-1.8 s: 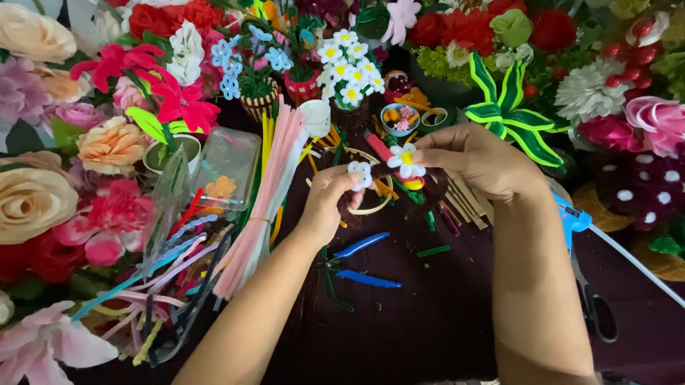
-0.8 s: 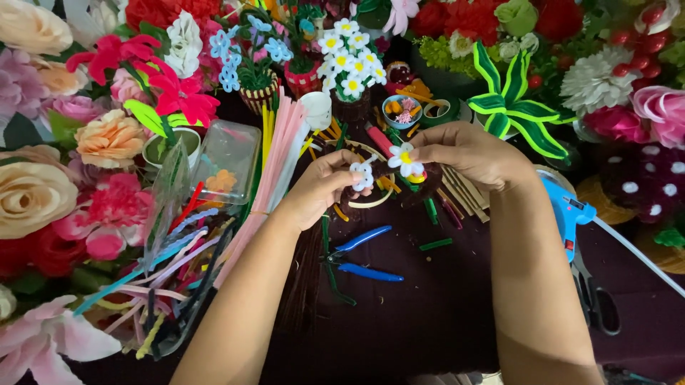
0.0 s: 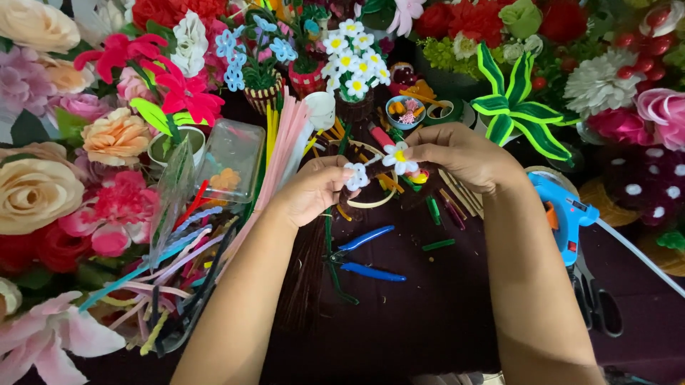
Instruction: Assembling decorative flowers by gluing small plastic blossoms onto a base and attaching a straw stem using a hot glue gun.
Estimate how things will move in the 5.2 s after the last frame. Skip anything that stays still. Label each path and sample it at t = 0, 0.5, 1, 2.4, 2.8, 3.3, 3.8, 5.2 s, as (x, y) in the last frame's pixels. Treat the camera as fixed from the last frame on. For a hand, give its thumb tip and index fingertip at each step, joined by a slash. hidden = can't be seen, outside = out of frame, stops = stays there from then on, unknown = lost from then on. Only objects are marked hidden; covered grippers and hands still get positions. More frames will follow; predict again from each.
small white pipe-cleaner flower: (355, 176) (355, 177) (360, 175) (361, 176) (362, 173) (365, 175) (365, 176) (372, 245)
brown fuzzy headband: (371, 169) (371, 169) (376, 167) (348, 193) (350, 192) (352, 194) (354, 195) (351, 153)
left hand: (353, 175)/(349, 173) (355, 173)/(352, 172) (360, 170)/(357, 170) (362, 171)/(366, 174) (361, 175)/(369, 172) (363, 179)/(369, 177) (362, 179)/(367, 179) (344, 153)/(329, 140)
right hand: (404, 153)/(401, 157) (404, 154)/(398, 158) (407, 150)/(401, 152) (361, 187)/(356, 175) (368, 184)/(364, 172) (365, 186)/(359, 164) (362, 188)/(360, 167) (339, 130)/(342, 121)

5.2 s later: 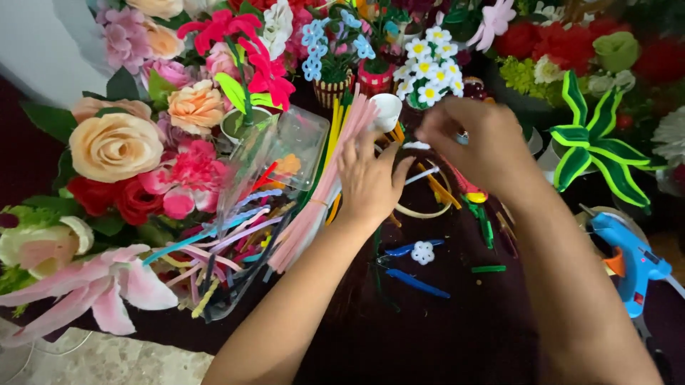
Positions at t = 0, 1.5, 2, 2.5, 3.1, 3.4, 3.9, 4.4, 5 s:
long yellow pipe cleaner: hidden (330, 123) (338, 107) (471, 177) (366, 246) (364, 244) (367, 243) (364, 248) (364, 248)
left hand: (412, 158)/(396, 142) (411, 181)/(362, 162) (405, 186)/(368, 165) (418, 183)/(374, 164) (418, 163)/(419, 168) stops
right hand: (418, 134)/(422, 125) (351, 80)/(342, 88) (370, 7)/(365, 22) (570, 49)/(557, 47) (434, 157)/(422, 155) (439, 152)/(435, 151) (437, 151)/(433, 152) (442, 152)/(443, 149) (441, 152)/(442, 152)

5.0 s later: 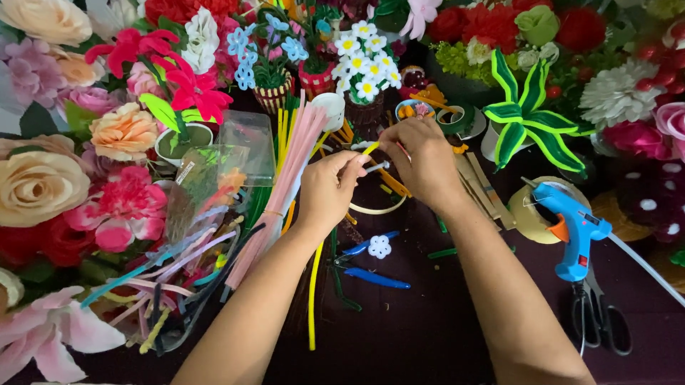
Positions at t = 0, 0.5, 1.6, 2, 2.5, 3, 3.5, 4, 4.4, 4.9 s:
long yellow pipe cleaner: (319, 248) (320, 245) (321, 247) (312, 244) (288, 236) (284, 237) (284, 286) (291, 265) (288, 275) (281, 268)
left hand: (359, 157)/(367, 159) (356, 156)/(367, 159) (358, 155)/(369, 159) (357, 159)/(361, 169) (338, 159)/(347, 167) (340, 160)/(349, 169) (308, 153)/(319, 128) (303, 158)/(311, 133) (309, 160)/(320, 140) (323, 143)/(326, 123)
right hand: (382, 141)/(383, 141) (388, 127)/(382, 126) (369, 140)/(369, 135) (374, 145)/(377, 150) (356, 158)/(357, 157) (371, 146)/(359, 158) (431, 105)/(420, 100) (423, 110)/(433, 104) (419, 112)/(437, 91) (428, 62)/(430, 58)

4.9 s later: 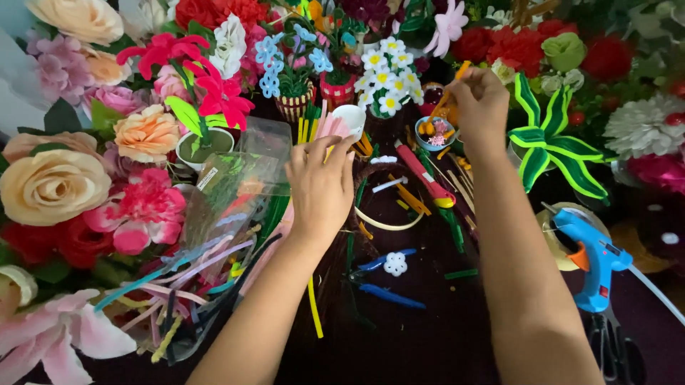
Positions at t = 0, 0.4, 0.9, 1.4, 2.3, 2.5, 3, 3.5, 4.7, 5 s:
long yellow pipe cleaner: (311, 287) (336, 296) stops
short orange pipe cleaner: (449, 90) (386, 169) (388, 170) (388, 162) (392, 160) (389, 158) (394, 166) (391, 163) (392, 169) (389, 163)
left hand: (349, 157)/(353, 138) (393, 172)/(385, 151) (379, 177)/(385, 169) (380, 173)/(387, 169) (383, 171)/(391, 170) (378, 167)/(386, 166) (381, 172)/(386, 170) (380, 169)/(387, 169) (385, 171)/(386, 167) (385, 165)/(389, 168)
right hand: (457, 82)/(459, 79) (383, 166)/(391, 127) (405, 159)/(397, 156) (395, 161)/(390, 161) (400, 156)/(394, 161) (413, 146)/(414, 135) (403, 153)/(404, 155) (412, 148)/(405, 144) (397, 161)/(401, 161) (396, 158)/(388, 165)

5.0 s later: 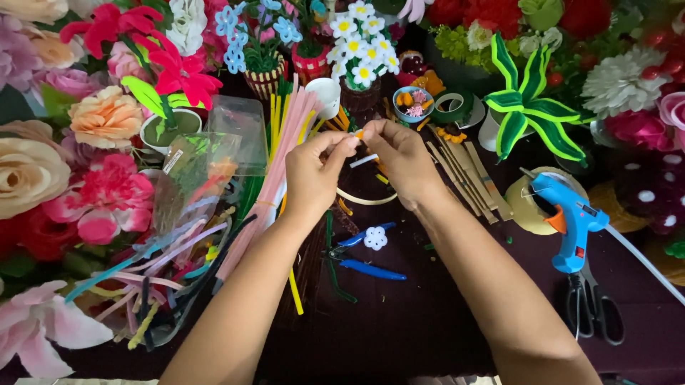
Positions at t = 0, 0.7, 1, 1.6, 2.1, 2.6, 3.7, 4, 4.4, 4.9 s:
small white pipe-cleaner flower: (376, 237) (376, 237) (376, 237) (376, 237) (376, 237) (374, 245) (359, 210) stops
short orange pipe cleaner: (359, 135) (364, 133) (361, 134) (360, 135) (354, 132) (363, 135) (381, 154) (379, 157) (383, 152) (386, 157)
left hand: (354, 137)/(359, 141) (361, 140)/(365, 140) (355, 138)/(361, 139) (353, 141)/(360, 139) (346, 139)/(354, 136) (358, 142)/(363, 140) (371, 156)/(374, 149) (372, 156)/(374, 151) (377, 156)/(380, 156) (381, 163)/(382, 160)
right hand: (365, 130)/(358, 138) (372, 130)/(367, 138) (385, 114)/(382, 116) (366, 131)/(359, 133) (378, 229)/(375, 219) (379, 243)/(376, 230) (393, 157)/(387, 148) (389, 159)/(391, 155) (385, 157)/(386, 157) (396, 151)/(393, 156)

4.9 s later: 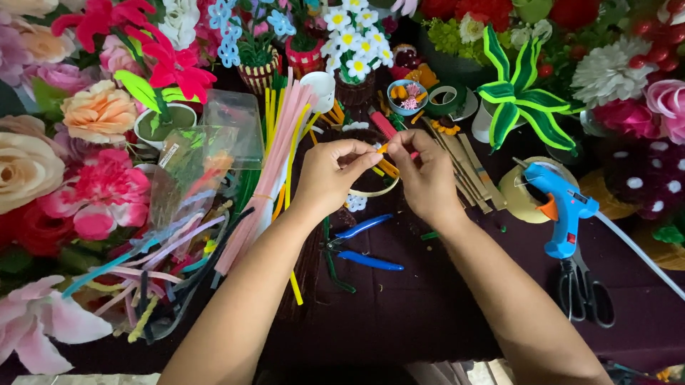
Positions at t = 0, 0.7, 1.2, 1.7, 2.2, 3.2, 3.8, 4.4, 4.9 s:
small white pipe-cleaner flower: (356, 202) (354, 201) (364, 182) (386, 149) (384, 150) (360, 202) stops
short orange pipe cleaner: (382, 149) (362, 140) (350, 121) (385, 156) (383, 153) (359, 127) (355, 118) (366, 125) (372, 129)
blue-handled wire cutters: (355, 244) (355, 244) (355, 244) (355, 244) (355, 244) (359, 250) (392, 157) stops
left hand: (377, 155)/(379, 152) (362, 142)/(366, 144) (349, 129)/(353, 126) (378, 162)/(379, 158) (376, 159)/(377, 156) (356, 137)/(359, 138) (348, 134)/(350, 127) (356, 138)/(358, 132) (358, 140)/(360, 135)
right hand: (393, 143)/(389, 148) (361, 200)/(370, 203) (372, 190)/(371, 187) (397, 157)/(393, 158) (396, 158)/(390, 160) (385, 281)/(365, 228) (385, 177)/(391, 143) stops

